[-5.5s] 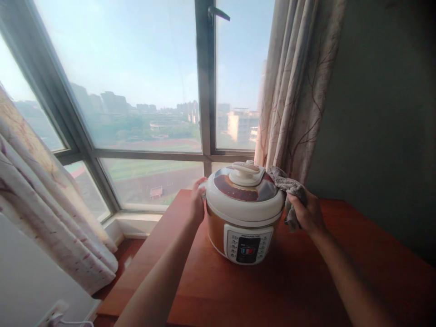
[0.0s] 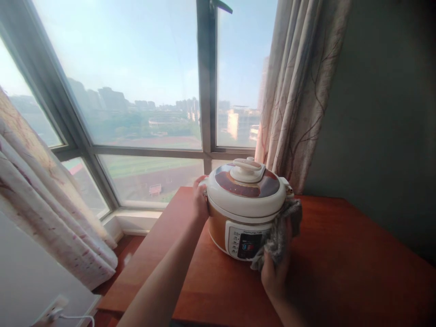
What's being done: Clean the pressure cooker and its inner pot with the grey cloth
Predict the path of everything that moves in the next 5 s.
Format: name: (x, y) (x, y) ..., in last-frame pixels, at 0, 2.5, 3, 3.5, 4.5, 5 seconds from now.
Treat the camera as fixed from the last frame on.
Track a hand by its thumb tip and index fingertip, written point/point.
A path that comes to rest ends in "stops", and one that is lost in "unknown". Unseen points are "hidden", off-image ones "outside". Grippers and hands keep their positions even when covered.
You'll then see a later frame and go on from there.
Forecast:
grey cloth: (279, 233) (282, 209) (280, 206) (278, 223) (287, 189) (284, 195)
right hand: (265, 250)/(279, 226) (277, 210)/(274, 202) (278, 180)/(268, 182) (275, 223)/(279, 210) (288, 171)/(281, 177) unknown

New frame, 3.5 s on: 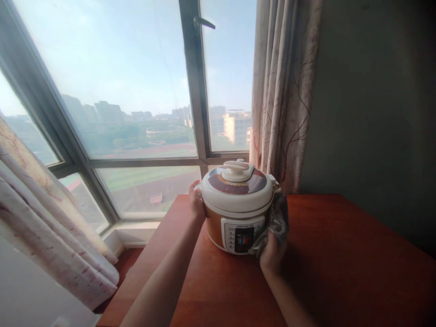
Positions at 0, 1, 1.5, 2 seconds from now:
grey cloth: (274, 224) (281, 190) (277, 196) (270, 206)
right hand: (271, 225)/(274, 211) (280, 173)/(274, 178) unknown

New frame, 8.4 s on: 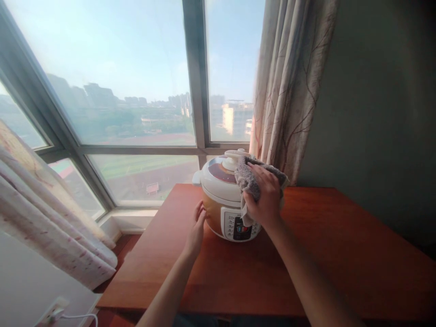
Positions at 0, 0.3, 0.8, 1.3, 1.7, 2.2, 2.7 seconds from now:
grey cloth: (253, 184) (239, 206) (228, 256) (209, 248) (188, 254) (187, 228) (203, 209)
left hand: (206, 210)/(204, 202) (205, 210)/(206, 203) (194, 218)/(195, 215) (178, 250)/(185, 246) (174, 251)/(186, 235) (185, 229)/(185, 225) (221, 215)/(206, 201)
right hand: (246, 191)/(247, 168) (223, 241)/(213, 213) (224, 297)/(207, 260) (218, 220)/(206, 231) (178, 256)/(163, 228) (236, 154)/(234, 150) (229, 153)/(230, 150)

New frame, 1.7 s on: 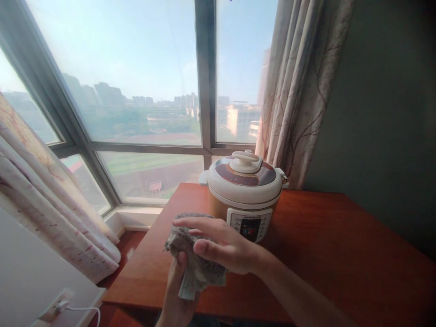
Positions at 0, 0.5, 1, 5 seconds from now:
grey cloth: (194, 254) (194, 228) (209, 209) (277, 270)
left hand: (181, 251)/(193, 235) (192, 229)/(192, 225) (227, 216)/(213, 202) (253, 247)/(262, 242)
right hand: (190, 256)/(173, 227) (244, 156)/(242, 151) (237, 154)/(238, 152) (239, 155)/(242, 152)

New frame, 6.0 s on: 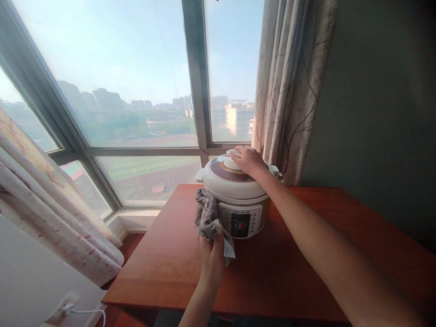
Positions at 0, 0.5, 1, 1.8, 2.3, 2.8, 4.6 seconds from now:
grey cloth: (210, 221) (204, 209) (200, 192) (196, 177) (201, 174) (205, 171) hidden
left hand: (220, 226)/(220, 225) (209, 209)/(209, 204) (203, 178)/(207, 182) (216, 185)/(211, 170) unknown

